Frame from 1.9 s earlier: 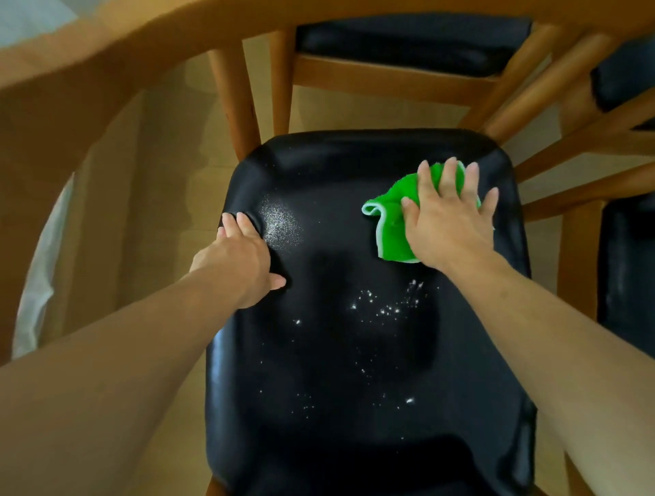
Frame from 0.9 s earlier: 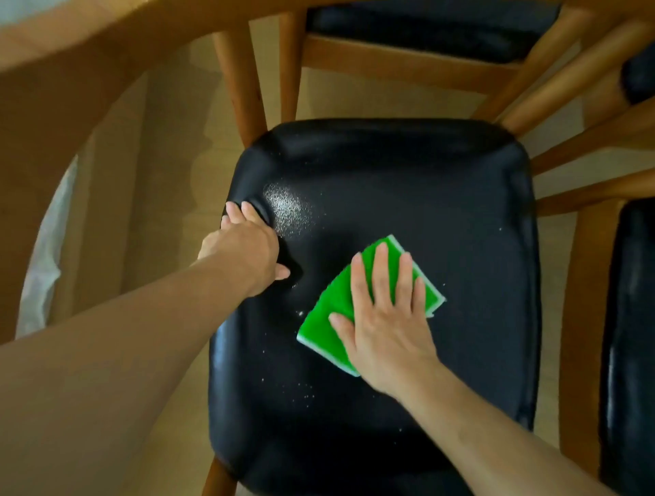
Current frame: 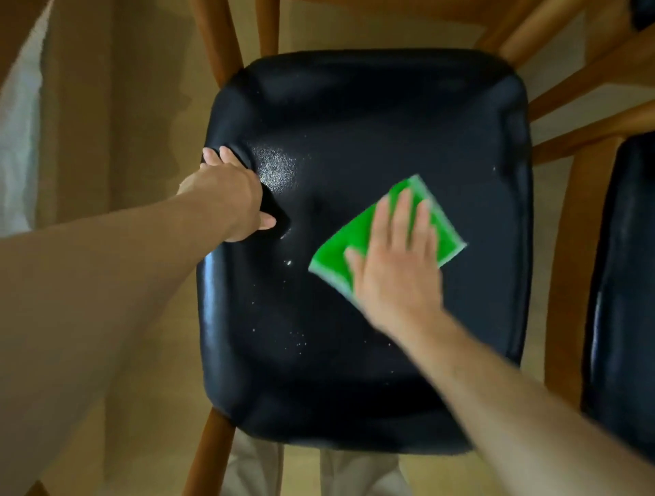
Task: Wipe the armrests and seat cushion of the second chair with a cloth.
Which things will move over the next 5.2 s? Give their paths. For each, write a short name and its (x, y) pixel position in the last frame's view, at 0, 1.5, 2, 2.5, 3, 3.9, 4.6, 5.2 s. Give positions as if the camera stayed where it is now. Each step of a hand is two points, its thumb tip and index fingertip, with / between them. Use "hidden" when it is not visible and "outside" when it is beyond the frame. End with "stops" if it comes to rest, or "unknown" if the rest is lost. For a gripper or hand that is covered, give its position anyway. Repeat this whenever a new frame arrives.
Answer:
green cloth with white trim: (387, 242) (404, 347) (446, 265) (426, 382) (428, 396) (299, 284) (307, 204) (244, 337)
right hand: (350, 249)/(388, 201) (362, 372)/(383, 308) (408, 276)/(434, 222) (417, 440)/(387, 361) (412, 453)/(381, 380) (254, 313)/(275, 248) (262, 206)/(287, 153) (220, 371)/(200, 318)

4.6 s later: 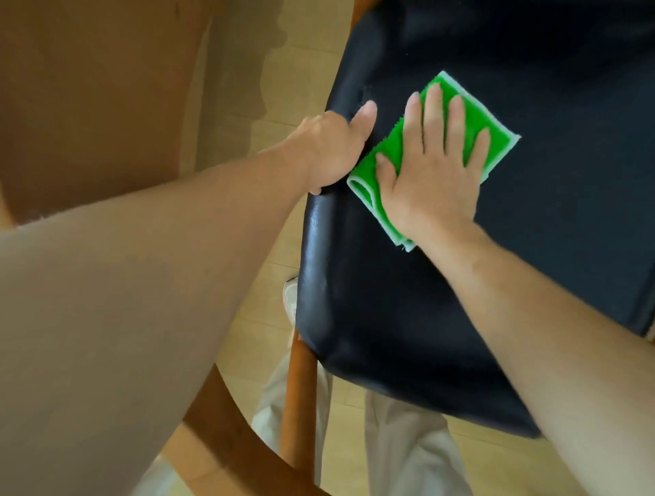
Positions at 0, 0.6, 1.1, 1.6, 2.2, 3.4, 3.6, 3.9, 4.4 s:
green cloth with white trim: (432, 159) (341, 282) (346, 313) (464, 168) (399, 220) (499, 29) (396, 52) (380, 63) (386, 63)
left hand: (369, 104)/(343, 158) (379, 137)/(342, 158) (391, 126)/(347, 155) (394, 114)/(350, 146) (313, 166)/(321, 188) (387, 196)/(300, 164) stops
right hand: (385, 154)/(422, 100) (315, 309)/(301, 256) (323, 346)/(312, 295) (419, 166)/(454, 116) (365, 233)/(373, 179) (463, 0)/outside (344, 64)/(386, 1) (351, 81)/(352, 41) (340, 77)/(363, 20)

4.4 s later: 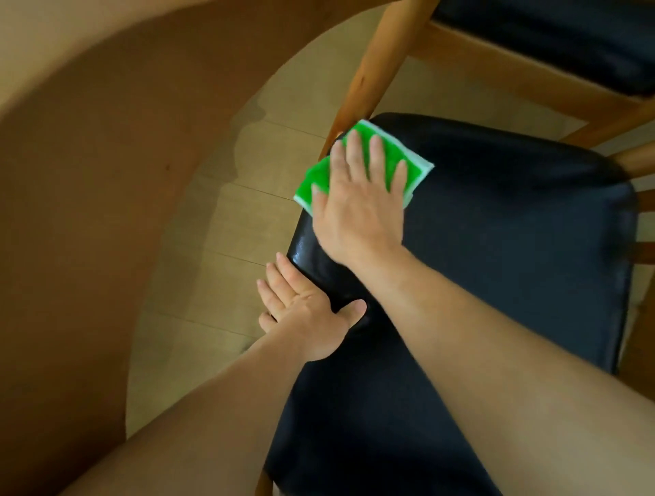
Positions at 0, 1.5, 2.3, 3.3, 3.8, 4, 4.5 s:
green cloth with white trim: (362, 176) (583, 179) (494, 166) (532, 386) (597, 274) (579, 353) (510, 481)
right hand: (319, 184)/(343, 137) (581, 173)/(613, 154) (470, 167)/(492, 128) (505, 376)/(553, 341) (596, 262)/(641, 250) (575, 340)/(629, 328) (508, 450)/outside

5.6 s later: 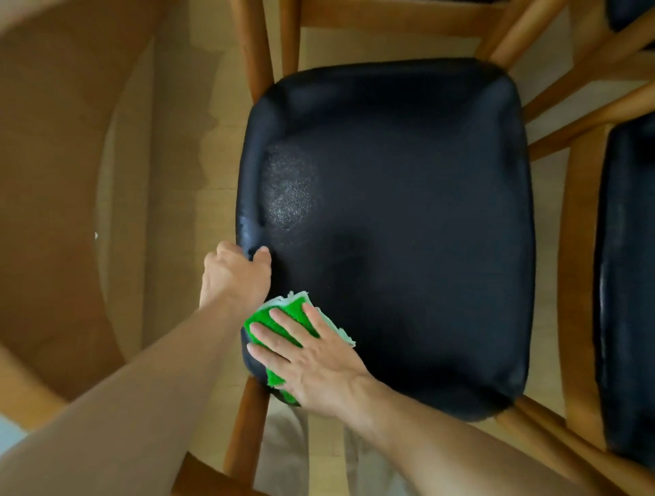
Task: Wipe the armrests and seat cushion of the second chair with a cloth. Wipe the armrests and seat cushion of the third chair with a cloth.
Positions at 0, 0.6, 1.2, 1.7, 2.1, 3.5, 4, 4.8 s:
green cloth with white trim: (294, 340) (430, 324) outside hidden hidden hidden hidden hidden
left hand: (260, 244)/(238, 252) (350, 344)/(335, 347) unknown
right hand: (274, 375)/(246, 335) (430, 341)/(416, 286) (573, 480)/(451, 454) unknown

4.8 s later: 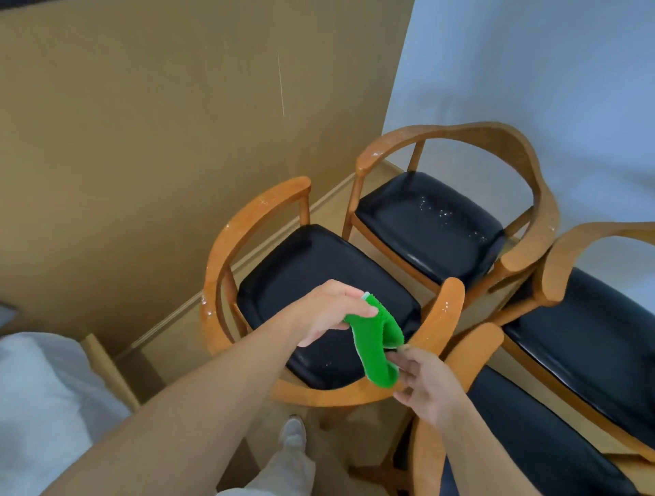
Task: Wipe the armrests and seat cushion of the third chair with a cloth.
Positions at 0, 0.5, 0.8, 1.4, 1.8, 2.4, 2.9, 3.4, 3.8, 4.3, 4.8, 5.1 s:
green cloth with white trim: (376, 340) (369, 314) (385, 319) (421, 374) (423, 365) (449, 299) (395, 376) (446, 293) (412, 347) (385, 360) (338, 390) (256, 360)
left hand: (373, 309)/(378, 313) (357, 273)/(356, 275) (362, 273)/(366, 283) (398, 348)/(401, 344) (387, 363)/(385, 352) (398, 340)/(391, 334) (365, 347)/(372, 346) (350, 348)/(358, 350) (333, 369)/(337, 369) (308, 379)/(316, 370) (296, 379)/(303, 371) (241, 365)/(244, 354)
right hand: (393, 357)/(390, 350) (387, 318)/(375, 315) (411, 311)/(409, 314) (460, 377)/(457, 376) (414, 367)/(429, 351) (430, 295)/(453, 281) (371, 386)/(387, 370) (426, 300)/(430, 288) (381, 358)/(390, 354) (363, 359)/(378, 372) (298, 409)/(308, 400) (228, 373)/(240, 359)

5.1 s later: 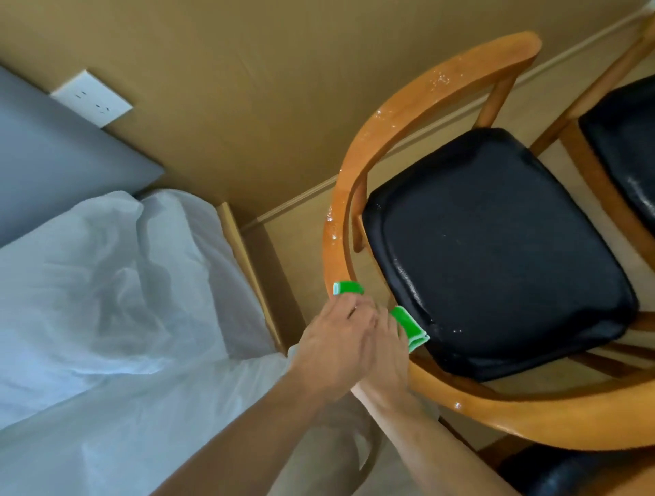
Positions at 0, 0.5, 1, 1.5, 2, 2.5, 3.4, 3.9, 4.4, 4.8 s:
green cloth with white trim: (381, 319) (347, 283) (331, 231) (338, 193) (336, 213) (372, 143) (423, 93) (481, 65) (502, 55) (447, 75)
left hand: (365, 331)/(369, 311) (368, 273)/(343, 247) (327, 223)/(331, 216) (320, 144)/(346, 176) (328, 159)/(342, 212) (351, 87)/(379, 111) (389, 56)/(411, 71) (413, 94)/(417, 94) (414, 85)/(413, 93) (410, 95)/(406, 106)
right hand: (345, 324)/(361, 307) (368, 284)/(366, 286) (325, 233)/(323, 234) (343, 177)/(351, 192) (330, 208)/(352, 213) (363, 132)/(405, 132) (395, 92)/(430, 76) (459, 56)/(492, 36) (511, 28)/(517, 50) (422, 73)/(426, 88)

